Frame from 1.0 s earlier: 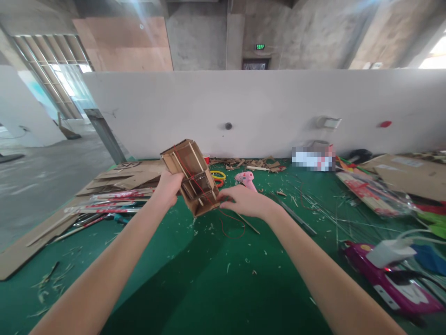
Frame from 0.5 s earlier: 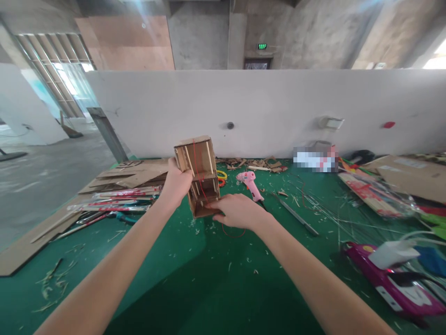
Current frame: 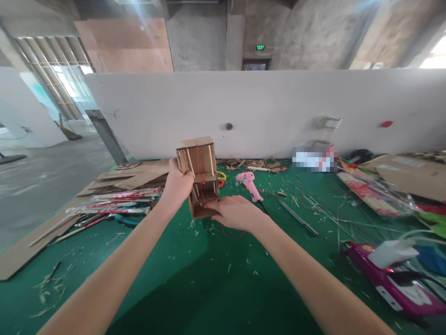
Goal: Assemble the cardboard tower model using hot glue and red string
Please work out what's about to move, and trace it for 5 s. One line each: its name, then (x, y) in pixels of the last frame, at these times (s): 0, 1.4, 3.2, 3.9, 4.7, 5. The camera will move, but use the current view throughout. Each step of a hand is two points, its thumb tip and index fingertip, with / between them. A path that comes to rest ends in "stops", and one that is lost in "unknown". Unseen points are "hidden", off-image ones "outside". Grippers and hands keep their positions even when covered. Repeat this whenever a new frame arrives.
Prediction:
cardboard tower model: (199, 177) (204, 184) hidden (206, 196) (209, 203) (225, 189)
red string: (227, 231) (207, 191) hidden (194, 214) (197, 212) (185, 173)
right hand: (214, 217)/(205, 209) (210, 225)/(199, 218) (230, 187)/(224, 190) (224, 175)/(224, 164) (242, 174)/(234, 166) (254, 158)/(245, 150)

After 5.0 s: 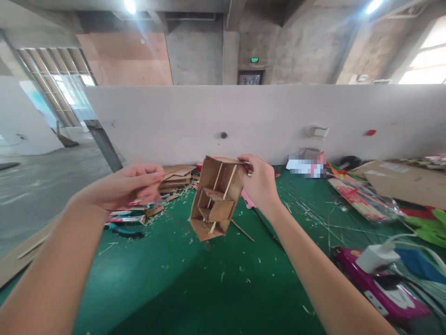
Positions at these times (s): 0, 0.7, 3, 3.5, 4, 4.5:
cardboard tower model: (216, 197) (225, 236) (276, 275) (224, 197) (209, 189) (208, 191)
red string: (178, 183) hidden hidden (185, 237) (186, 239) hidden
right hand: (243, 168)/(235, 160) (241, 190)/(233, 188) unknown

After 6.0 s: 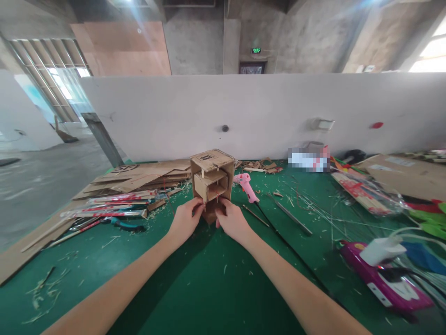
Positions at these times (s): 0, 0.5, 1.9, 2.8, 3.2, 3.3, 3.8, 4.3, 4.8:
right hand: (217, 210)/(213, 203) (218, 210)/(216, 204) (210, 205)/(217, 199) (216, 215)/(220, 207) (222, 216)/(221, 208) (223, 217)/(221, 208) (218, 220)/(221, 215) (218, 220)/(221, 213) (223, 229)/(227, 228)

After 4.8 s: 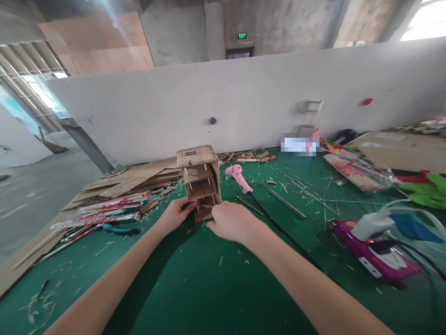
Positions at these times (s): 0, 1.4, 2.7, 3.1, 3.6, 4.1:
pink hot glue gun: (238, 177) hidden (213, 213) stops
left hand: (198, 203)/(201, 206) (196, 206)/(196, 210) (188, 198)/(193, 193) (185, 200)/(193, 194) (186, 199)/(193, 194) (187, 200)/(188, 201)

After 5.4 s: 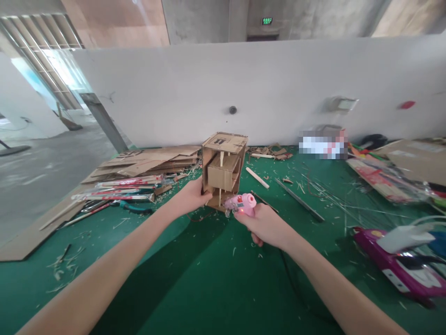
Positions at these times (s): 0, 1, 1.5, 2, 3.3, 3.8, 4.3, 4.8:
pink hot glue gun: (242, 204) (237, 201) (239, 198) (241, 202) (251, 208) stops
left hand: (209, 193)/(212, 191) (208, 185)/(208, 187) (209, 187)/(205, 191) (213, 194)/(215, 181) (235, 191)/(215, 170) stops
right hand: (237, 214)/(251, 232) (234, 210)/(244, 227) (235, 209)/(243, 221) (237, 212)/(245, 223) (251, 217)/(265, 223) (252, 217)/(269, 223) stops

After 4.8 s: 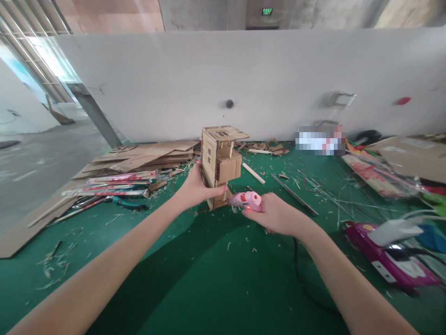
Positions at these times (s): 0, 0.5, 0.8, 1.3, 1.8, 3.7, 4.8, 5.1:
pink hot glue gun: (247, 201) (247, 198) (246, 198) (245, 197) (243, 198) (243, 204) (227, 197) (228, 198)
left hand: (228, 188)/(210, 165) (224, 188)/(211, 164) (221, 188)/(212, 163) (215, 185)/(215, 166) (212, 182)/(219, 171) unknown
right hand: (246, 213)/(263, 217) (246, 209)/(264, 218) (244, 210)/(260, 218) (242, 209)/(256, 219) (239, 210)/(254, 220) (240, 213)/(255, 220) (218, 205)/(223, 217) (220, 207)/(226, 221)

